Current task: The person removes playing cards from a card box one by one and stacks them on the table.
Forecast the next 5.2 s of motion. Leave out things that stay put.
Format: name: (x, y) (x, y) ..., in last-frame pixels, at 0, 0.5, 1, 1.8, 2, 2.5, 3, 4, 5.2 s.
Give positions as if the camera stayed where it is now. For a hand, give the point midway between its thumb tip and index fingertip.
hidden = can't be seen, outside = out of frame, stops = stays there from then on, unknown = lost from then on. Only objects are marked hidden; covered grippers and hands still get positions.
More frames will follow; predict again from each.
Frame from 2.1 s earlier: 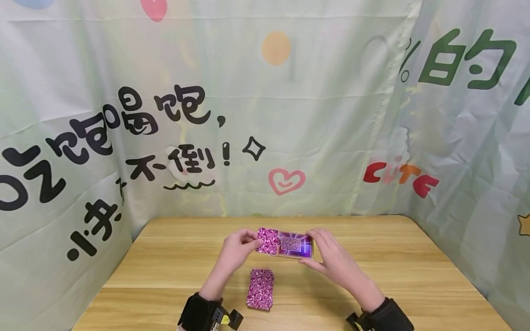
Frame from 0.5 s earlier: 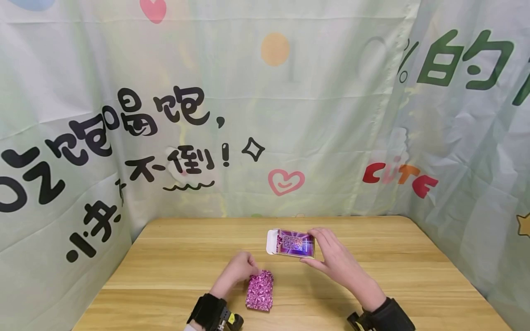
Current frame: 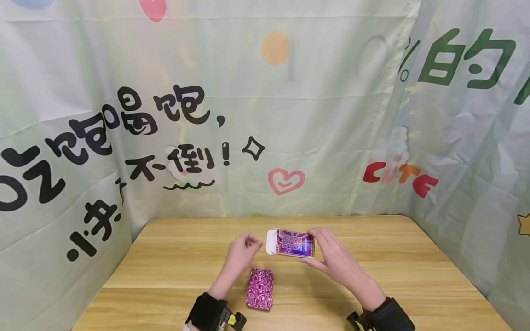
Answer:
pink patterned playing card: hidden hidden (273, 246) (265, 237) (253, 238) (259, 274) (260, 289) stops
left hand: (265, 246) (276, 242) (277, 249) (255, 234) (246, 227) (262, 257) (262, 269) (279, 245) (268, 245)

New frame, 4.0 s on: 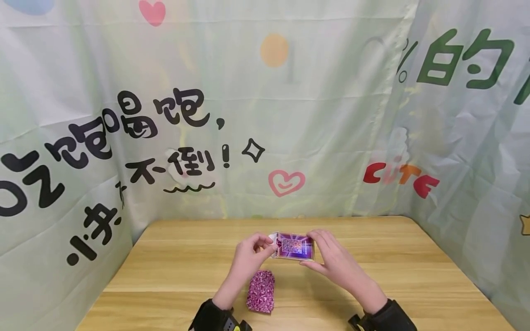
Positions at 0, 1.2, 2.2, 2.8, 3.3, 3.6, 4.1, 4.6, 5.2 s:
pink patterned playing card: hidden (272, 244) (261, 276) (262, 291) stops
pink patterned playing card: hidden hidden (282, 239) (281, 240) (280, 241) (278, 243) (275, 245) (271, 240) (254, 245)
left hand: (279, 247) (269, 247) (261, 260) (262, 278) (266, 248) (273, 241) (280, 249) (266, 240) (251, 232)

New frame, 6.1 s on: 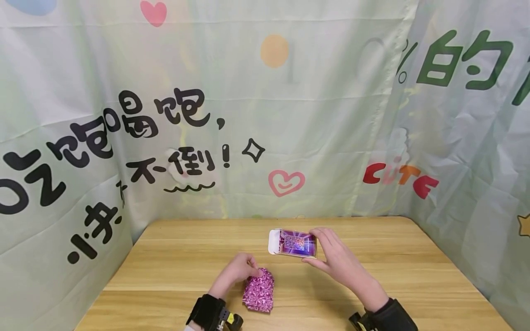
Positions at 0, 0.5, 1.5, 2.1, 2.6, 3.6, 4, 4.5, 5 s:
pink patterned playing card: hidden hidden hidden (271, 242) (265, 238) (258, 289) stops
left hand: (262, 275) (262, 271) (279, 250) (269, 244) (256, 234) (263, 272) (261, 273) (264, 243) (278, 250)

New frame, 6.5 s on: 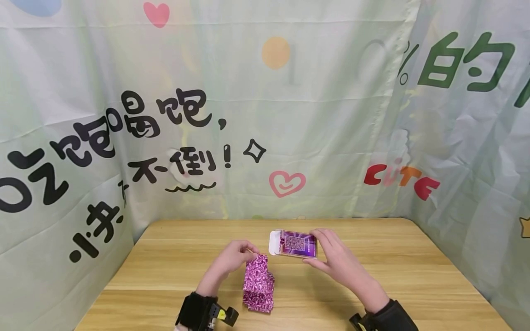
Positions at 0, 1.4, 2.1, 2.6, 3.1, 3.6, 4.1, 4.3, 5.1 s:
pink patterned playing card: (256, 273) (259, 289) (259, 289) (259, 289) (259, 289) (259, 289) hidden hidden hidden
pink patterned playing card: hidden hidden hidden (270, 248) (265, 241) (255, 256) (259, 288) stops
left hand: (260, 257) (265, 241) (279, 252) (273, 249) (258, 237) (254, 241) (262, 273) (262, 275) (269, 239)

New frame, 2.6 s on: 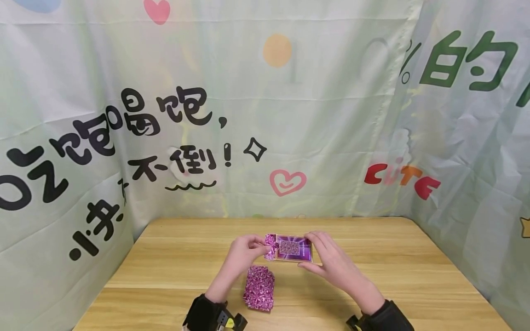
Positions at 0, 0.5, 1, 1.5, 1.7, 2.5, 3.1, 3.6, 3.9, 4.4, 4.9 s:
pink patterned playing card: (271, 247) (265, 240) (255, 255) (259, 287) (260, 288) (260, 288) (260, 288) (260, 288) (260, 288) (260, 288) hidden
pink patterned playing card: hidden hidden hidden hidden hidden hidden hidden (269, 244) (266, 239) (258, 249) (259, 265)
left hand: (273, 248) (259, 236) (254, 240) (262, 272) (262, 274) (269, 239) (278, 248) (268, 243) (257, 233) (254, 236) (261, 250)

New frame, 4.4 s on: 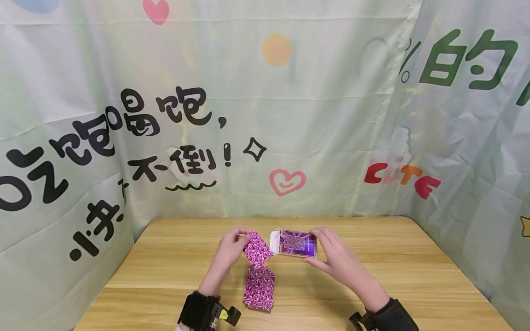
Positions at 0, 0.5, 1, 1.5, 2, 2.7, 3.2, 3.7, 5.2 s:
pink patterned playing card: (258, 249) (259, 264) (260, 288) (260, 287) (260, 287) (260, 287) (260, 287) hidden hidden
pink patterned playing card: hidden hidden hidden hidden hidden (270, 245) (264, 237) (255, 262) (260, 288)
left hand: (254, 236) (261, 250) (264, 271) (265, 257) (278, 244) (273, 245) (254, 230) (259, 245) (278, 244)

